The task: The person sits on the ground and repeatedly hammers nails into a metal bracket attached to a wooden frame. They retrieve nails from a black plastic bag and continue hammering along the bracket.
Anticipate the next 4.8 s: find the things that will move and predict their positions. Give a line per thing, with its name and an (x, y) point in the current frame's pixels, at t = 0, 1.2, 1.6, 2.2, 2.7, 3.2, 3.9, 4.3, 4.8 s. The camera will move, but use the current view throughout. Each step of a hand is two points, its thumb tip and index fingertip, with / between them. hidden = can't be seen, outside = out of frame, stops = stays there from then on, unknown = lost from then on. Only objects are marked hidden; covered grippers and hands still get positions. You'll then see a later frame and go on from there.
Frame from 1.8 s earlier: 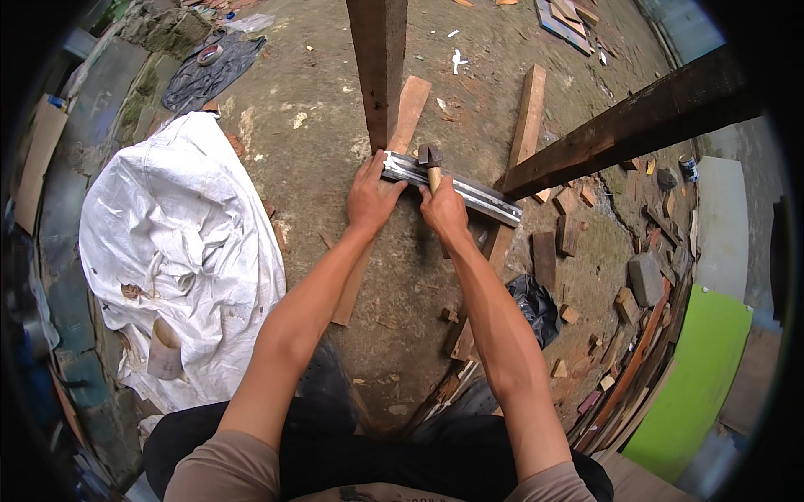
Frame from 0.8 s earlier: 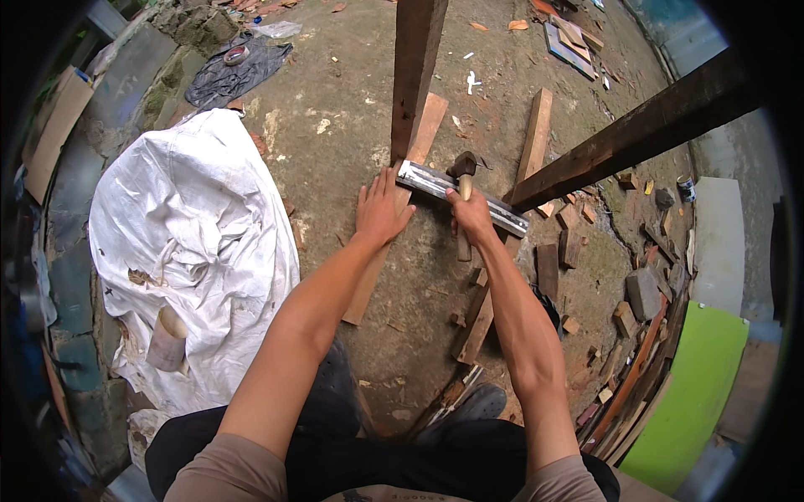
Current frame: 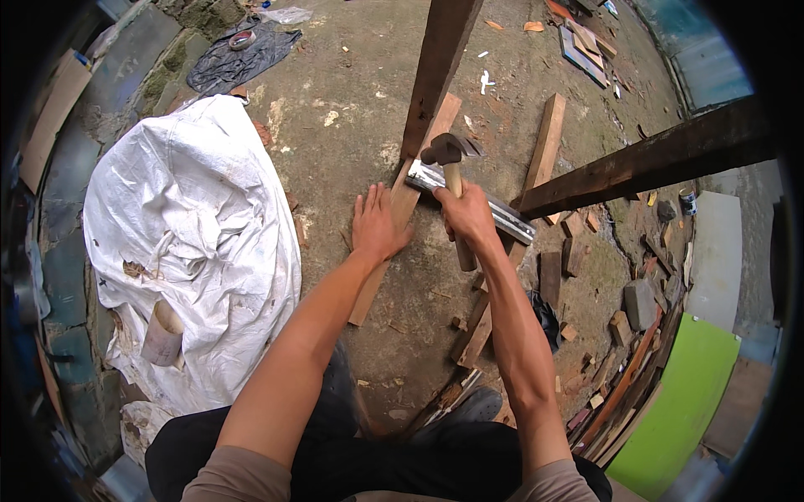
claw hammer with wooden handle: (452, 176) (457, 183) (464, 178) (454, 169) (447, 189) (439, 175) (439, 186) (431, 188) (581, 306)
left hand: (409, 224)/(382, 182) (413, 226)/(388, 183) (414, 226)/(389, 183) (407, 229)/(383, 186) (413, 229)/(389, 185) (407, 233)/(382, 188) (410, 228)/(383, 185) (410, 224)/(386, 183) (437, 226)/(440, 191)
right hand: (438, 185)/(445, 199) (445, 188)/(449, 202) (445, 185)/(447, 194) (437, 188)/(439, 198) (440, 193)/(443, 201) (430, 198)/(434, 199) (429, 206)/(434, 206) (433, 207)/(436, 204) (593, 330)/(595, 324)

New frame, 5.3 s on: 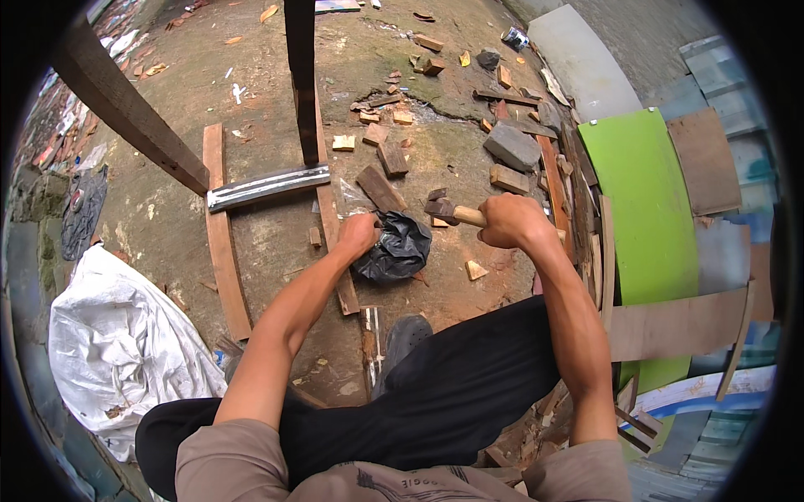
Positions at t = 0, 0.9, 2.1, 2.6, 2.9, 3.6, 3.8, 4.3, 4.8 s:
claw hammer with wooden handle: (466, 215) (467, 243) (448, 245) (433, 239) (421, 237) (407, 237) (408, 238) (336, 200) (229, 173)
small metal nail: hidden hidden (369, 201) (233, 179) (210, 189) (213, 188) stops
left hand: (379, 231)/(375, 226) (383, 238)/(379, 235) (372, 200)/(371, 194) (242, 176)/(238, 176) (217, 185)/(214, 186) (217, 186)/(216, 185) stops
right hand: (491, 235)/(495, 227) (494, 258)/(496, 252) (480, 257)/(480, 251) (465, 248)/(465, 243) (451, 245)/(453, 239) (437, 240)/(439, 237) (431, 248)/(440, 237) (335, 227)/(357, 210) (221, 196)/(240, 195)

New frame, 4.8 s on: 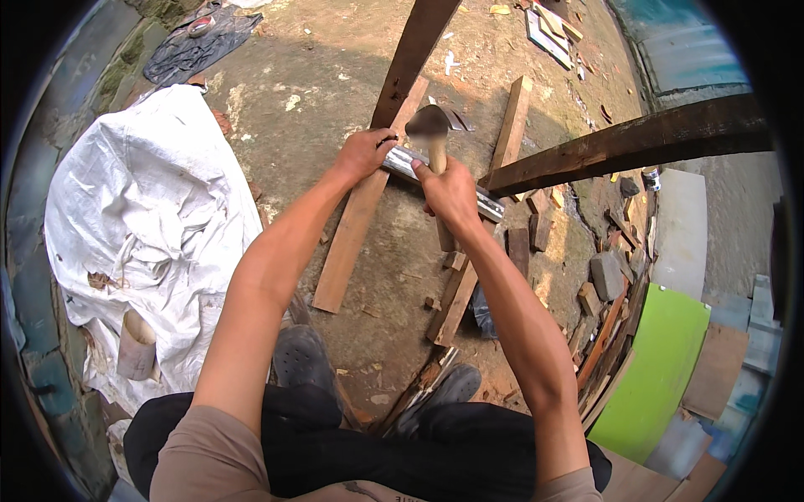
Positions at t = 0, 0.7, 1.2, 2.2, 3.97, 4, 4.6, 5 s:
claw hammer with wooden handle: (437, 148) (420, 144) (426, 141) (471, 119) (516, 121) (497, 147) (471, 157) (559, 111)
left hand: (396, 144)/(393, 135) (397, 146)/(394, 137) (395, 146)/(392, 137) (368, 230)/(337, 194) (365, 236)/(339, 201) (368, 235)/(342, 199) (373, 233)/(346, 196) (363, 235)/(336, 199)
right hand: (415, 163)/(427, 175) (409, 156)/(422, 156) (409, 158)/(421, 157) (441, 129)/(450, 139) (469, 100)/(467, 128) (450, 129)/(450, 148) (452, 150)/(450, 163) (498, 94)/(499, 118)

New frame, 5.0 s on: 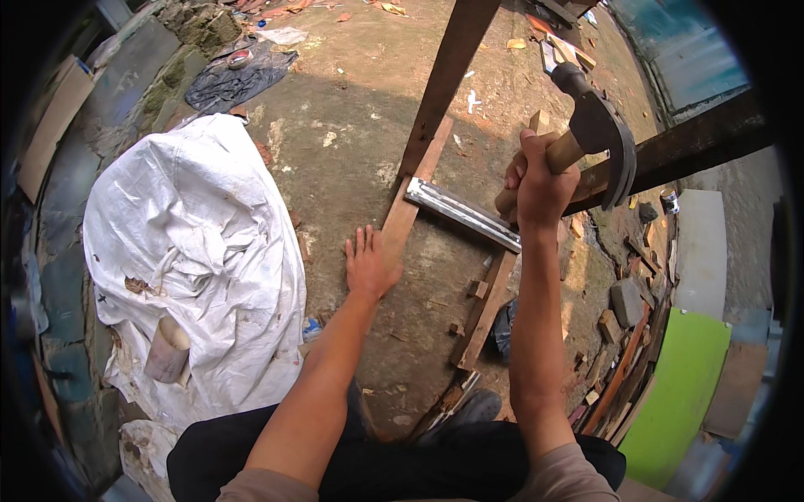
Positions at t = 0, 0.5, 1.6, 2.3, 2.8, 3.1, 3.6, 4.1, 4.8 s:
claw hammer with wooden handle: (569, 148) (582, 144) (461, 209) (488, 175) (458, 219) (462, 226) (466, 209) (512, 217) (554, 185)
right hand: (516, 136)/(517, 158) (528, 128)/(529, 153) (458, 204)/(460, 214) (456, 183)/(458, 192) (447, 224)/(449, 234) (446, 245)/(449, 260) (448, 224)/(453, 236) (466, 216)/(467, 229) (491, 184)/(491, 205)

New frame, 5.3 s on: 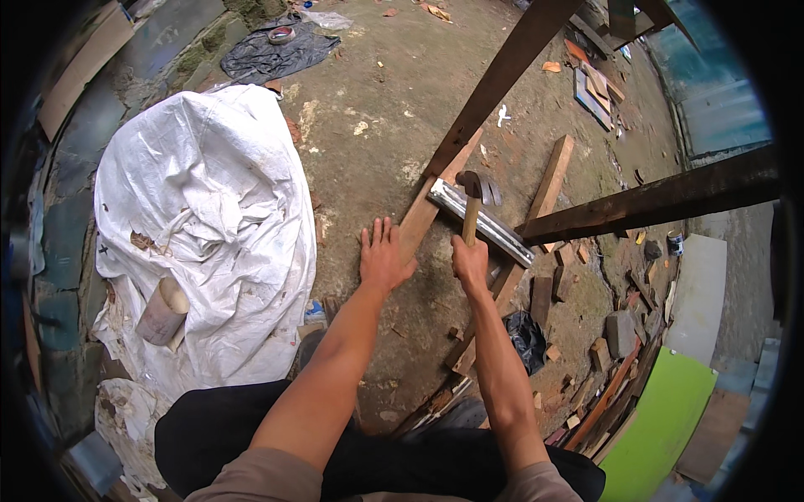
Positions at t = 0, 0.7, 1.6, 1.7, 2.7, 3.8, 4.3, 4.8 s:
claw hammer with wooden handle: (472, 213) (464, 201) (464, 210) (465, 208) (579, 384) (580, 386) (574, 381) (572, 376)
small metal nail: hidden hidden hidden hidden hidden (508, 315) (522, 271) (511, 236)
left hand: (412, 259)/(391, 223) (411, 259)/(391, 223) (408, 258)/(388, 221) (407, 258)/(386, 221) (504, 295)/(511, 284) (507, 320)/(506, 319) (526, 275)/(523, 273) (514, 241)/(508, 234)
right hand: (455, 235)/(456, 246) (451, 230)/(454, 244) (449, 231)/(450, 241) (451, 235)/(451, 245) (590, 412)/(599, 406) (582, 415)/(594, 406) (577, 408)/(589, 399) (575, 406)/(587, 398)

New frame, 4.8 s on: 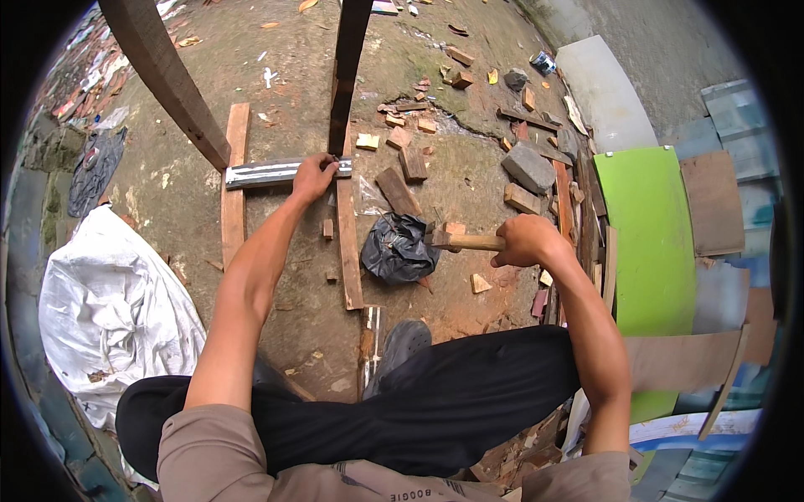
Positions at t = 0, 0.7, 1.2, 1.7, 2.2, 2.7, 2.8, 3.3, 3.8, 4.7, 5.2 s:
claw hammer with wooden handle: (471, 241) (462, 237) (458, 235) (459, 236) (459, 237) (390, 161) (378, 159) (380, 164) (372, 173) (363, 180) (372, 177)
left hand: (337, 164)/(332, 162) (341, 165)/(336, 163) (341, 165)/(338, 164) (341, 165)/(337, 163) (342, 165)/(338, 163) (346, 168)/(343, 164) (346, 169)/(343, 165) (346, 170)/(343, 166) (345, 172)/(342, 166) (346, 173)/(342, 167) (272, 187)/(258, 170)
right hand: (497, 267)/(510, 251) (489, 260)/(504, 246) (485, 258)/(498, 243) (485, 260)/(499, 244) (484, 260)/(499, 244) (389, 195)/(412, 195) (368, 190)/(384, 195) (366, 188)/(373, 194) (363, 202)/(370, 205) (358, 207)/(365, 210) (367, 201)/(372, 207)

